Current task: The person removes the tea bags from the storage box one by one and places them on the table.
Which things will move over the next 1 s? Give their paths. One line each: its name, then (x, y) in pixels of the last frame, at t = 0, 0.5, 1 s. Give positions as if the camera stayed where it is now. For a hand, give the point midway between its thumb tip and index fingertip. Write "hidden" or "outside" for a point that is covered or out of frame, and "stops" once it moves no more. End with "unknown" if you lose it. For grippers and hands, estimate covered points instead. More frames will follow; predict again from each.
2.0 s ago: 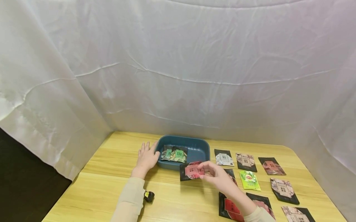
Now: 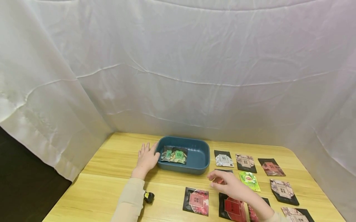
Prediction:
right hand: (209, 181) (202, 165) (192, 151)

